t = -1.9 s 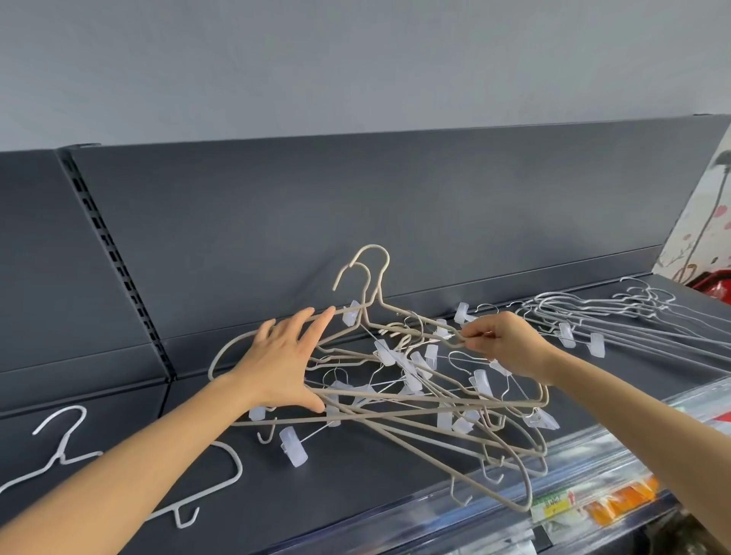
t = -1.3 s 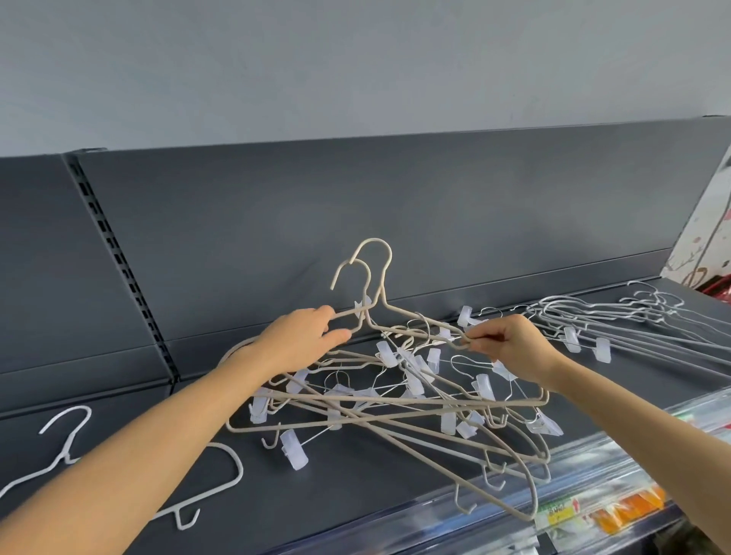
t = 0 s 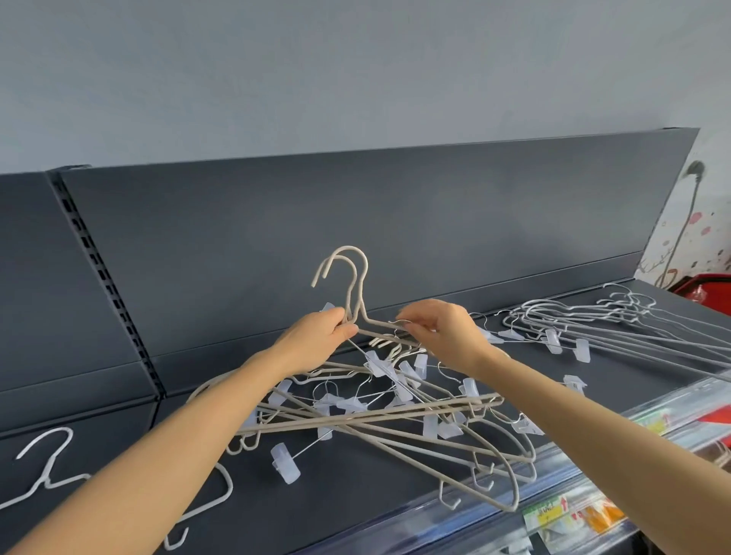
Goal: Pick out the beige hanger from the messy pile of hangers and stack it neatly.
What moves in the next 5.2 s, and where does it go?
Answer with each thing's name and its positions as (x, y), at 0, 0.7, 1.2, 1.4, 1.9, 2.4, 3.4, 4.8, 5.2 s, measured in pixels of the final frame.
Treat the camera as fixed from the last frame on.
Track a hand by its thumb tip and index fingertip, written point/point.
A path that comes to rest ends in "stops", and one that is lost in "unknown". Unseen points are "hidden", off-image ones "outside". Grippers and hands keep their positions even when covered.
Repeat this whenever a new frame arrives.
pair of beige hangers: (352, 375) (342, 359) (284, 373) (231, 405) (27, 509) outside (125, 474) stops
left hand: (353, 323)/(332, 337) (334, 292)/(327, 316) (279, 310)/(269, 334) (238, 333)/(227, 359) (48, 414)/(14, 453) outside (236, 434)/(246, 375) (351, 433)/(349, 355) (340, 432)/(356, 354)
right hand: (407, 322)/(396, 321) (396, 333)/(391, 313) (389, 402)/(359, 308) (360, 410)/(322, 322) (208, 486)/(177, 382) (141, 488)/(122, 420) (321, 407)/(319, 368) (408, 356)/(396, 342) (439, 354)/(426, 360)

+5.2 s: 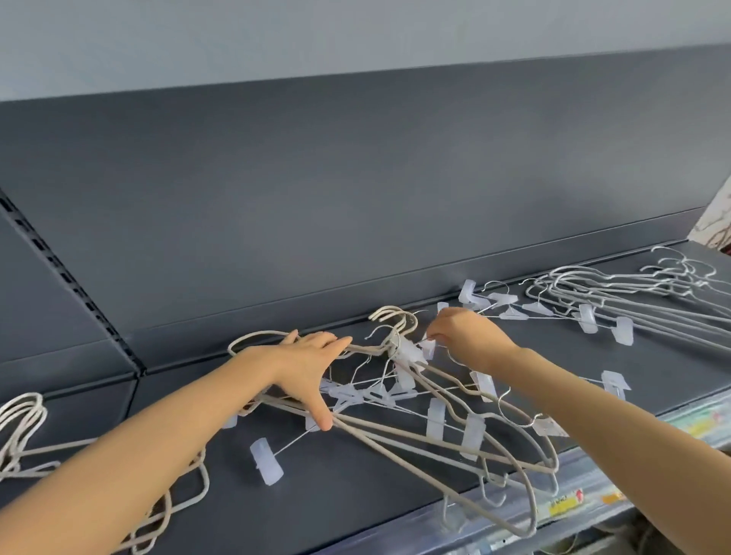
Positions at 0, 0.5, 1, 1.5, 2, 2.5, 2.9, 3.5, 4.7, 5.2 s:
beige hanger: (383, 389) (377, 388) (379, 377) (373, 375) (375, 385) (371, 376) (371, 360) (370, 361) (332, 365) (312, 369)
beige hanger: (392, 383) (392, 383) (392, 383) (392, 383) (379, 391) (372, 383) (368, 364) (362, 359) (320, 359) (301, 363)
wire hanger with clips: hidden hidden hidden hidden hidden hidden (487, 331) (475, 329) (485, 294) (474, 299)
left hand: (331, 425)/(353, 332) (321, 427)/(354, 333) (333, 416)/(351, 310) (334, 413)/(345, 308) (328, 429)/(348, 324) (324, 427)/(336, 311) (335, 405)/(321, 287) (327, 309)/(315, 322) (286, 316)/(297, 310) (268, 317)/(274, 319)
right hand: (449, 335)/(434, 340) (502, 340)/(473, 339) (425, 348)/(421, 344) (485, 359)/(486, 377) (489, 385)/(493, 399) (490, 370)/(476, 382) (484, 347)/(468, 363) (480, 353)/(462, 361) (438, 282)/(426, 299) (451, 292)/(453, 306)

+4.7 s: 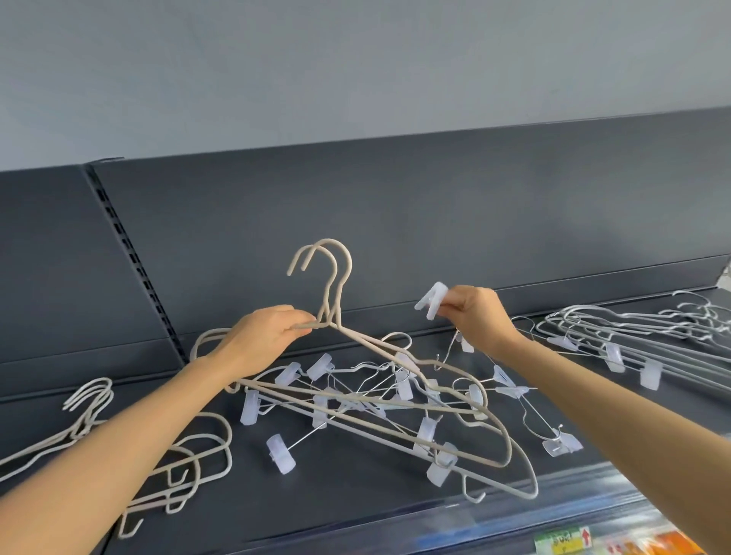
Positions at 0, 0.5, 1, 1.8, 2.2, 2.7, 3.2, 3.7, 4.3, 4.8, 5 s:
beige hanger: (343, 372) (325, 373) (319, 372) (316, 375) (324, 355) (314, 344) (326, 344) (324, 345) (281, 355) (285, 363) (288, 363)
beige hanger: (333, 367) (315, 369) (310, 369) (307, 373) (312, 353) (303, 342) (314, 344) (313, 345) (271, 355) (275, 362) (278, 362)
white hanger: (388, 412) (388, 412) (388, 412) (386, 386) (392, 350) (422, 343) (421, 339) (423, 326) (393, 354) (390, 367) (393, 367)
wire hanger with clips: (474, 315) (473, 322) (510, 338) stops
left hand: (307, 324)/(317, 321) (292, 323)/(297, 326) (301, 329)/(277, 344) (296, 332)/(263, 352) (300, 319)/(276, 344) (293, 307)/(267, 331) (303, 307)/(274, 328) (297, 312)/(275, 335) (258, 321)/(246, 328) (259, 327)/(246, 349) (265, 331)/(248, 352)
right hand: (438, 305)/(426, 319) (455, 318)/(455, 330) (474, 404)/(465, 420) (464, 380)/(472, 391) (481, 344)/(484, 352) (510, 331)/(518, 343) (502, 326)/(510, 340) (516, 320)/(525, 336) (471, 346)/(477, 361) stops

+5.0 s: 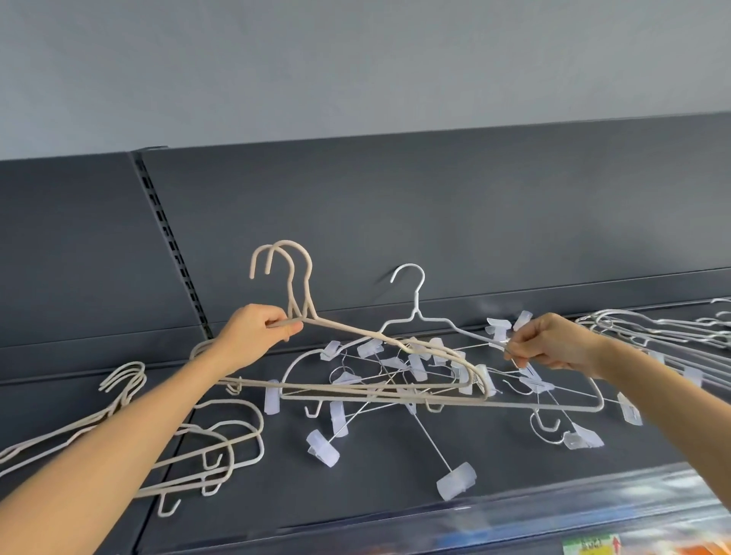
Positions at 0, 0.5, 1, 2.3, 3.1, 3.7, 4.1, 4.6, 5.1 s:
beige hanger: (322, 355) (329, 359) (364, 365) (334, 401) (340, 399) (330, 372) (339, 380) (298, 357) (270, 371)
beige hanger: (313, 354) (319, 356) (353, 360) (324, 403) (330, 401) (323, 358) (329, 366) (288, 356) (259, 371)
white hanger: (425, 364) (410, 351) (402, 351) (350, 397) (358, 395) (402, 406) (409, 406) (425, 384) (427, 403)
left hand: (300, 322)/(284, 342) (312, 323)/(309, 332) (357, 319)/(350, 329) (271, 358)/(270, 365) (282, 348)/(281, 362) (311, 314)/(313, 317) (314, 324)/(309, 336) (271, 320)/(251, 336) (236, 327)/(218, 349)
right hand: (508, 350)/(512, 364) (497, 336)/(499, 345) (492, 338)/(490, 350) (389, 358)/(392, 367) (413, 350)/(417, 361) (432, 288)/(414, 285) (417, 299)/(414, 307) (437, 284)/(435, 291) (382, 308)/(382, 288)

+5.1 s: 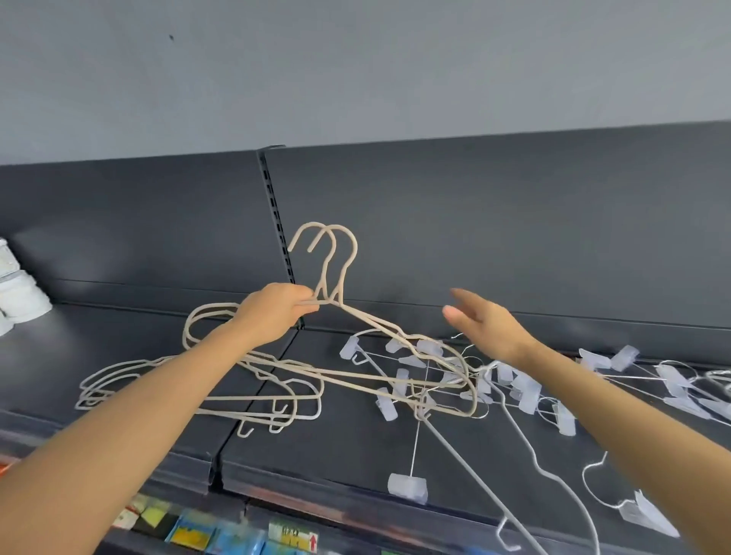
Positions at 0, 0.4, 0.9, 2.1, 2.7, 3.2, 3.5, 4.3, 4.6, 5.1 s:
beige hanger: (331, 346) (332, 356) (336, 345) (347, 355) (331, 358) (339, 360) (338, 359) (331, 353) (334, 348) (341, 358)
beige hanger: (322, 343) (323, 354) (334, 342) (341, 351) (325, 356) (333, 358) (335, 356) (327, 349) (329, 343) (340, 354)
white hanger: (474, 418) (474, 418) (474, 418) (484, 398) (476, 392) (485, 401) (487, 405) (481, 414) (478, 404) (485, 403)
left hand: (311, 302)/(294, 317) (317, 319)/(307, 331) (325, 302)/(308, 306) (332, 306)/(322, 321) (319, 309)/(317, 331) (327, 314)/(318, 330) (329, 315)/(328, 328) (333, 302)/(316, 316) (338, 302)/(331, 314) (338, 313)/(327, 325)
right hand: (442, 310)/(449, 290) (432, 347)/(427, 356) (439, 394)/(456, 339) (509, 440)/(512, 446) (510, 441)/(514, 447) (516, 452)/(526, 467) (488, 439)/(494, 421) (472, 469)/(489, 420) (483, 458)/(503, 404) (502, 457)/(501, 432)

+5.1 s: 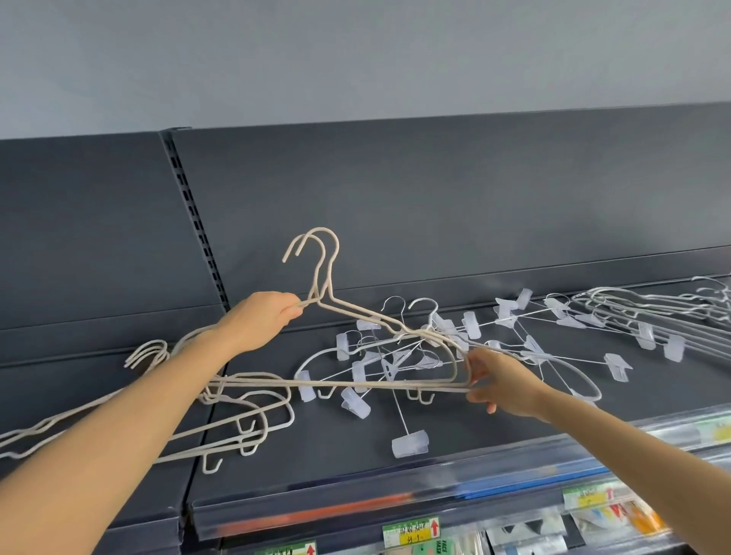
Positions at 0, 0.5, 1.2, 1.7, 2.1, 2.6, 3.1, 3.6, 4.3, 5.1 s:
beige hanger: (320, 349) (315, 367) (291, 339) (139, 383) (32, 449) (60, 434) (80, 428) (88, 432) stops
beige hanger: (308, 348) (318, 359) (317, 361) (311, 367) (318, 358) (344, 337) (347, 347) (353, 349) (257, 351) (137, 411)
left hand: (297, 306)/(286, 322) (347, 391)/(335, 314) (339, 377)/(365, 297) (200, 418)/(225, 323) (88, 487)/(134, 378) (106, 472)/(141, 364) (183, 427)/(185, 330) (266, 404)/(275, 312) (147, 430)/(148, 330) (71, 454)/(95, 379)
right hand: (474, 397)/(468, 378) (475, 396)/(473, 395) (461, 377)/(463, 375) (326, 333)/(319, 326) (262, 385)/(261, 377) (287, 359)/(288, 363) (310, 372)/(288, 372) (342, 379)/(336, 353) (387, 328)/(381, 338) (282, 366)/(282, 376)

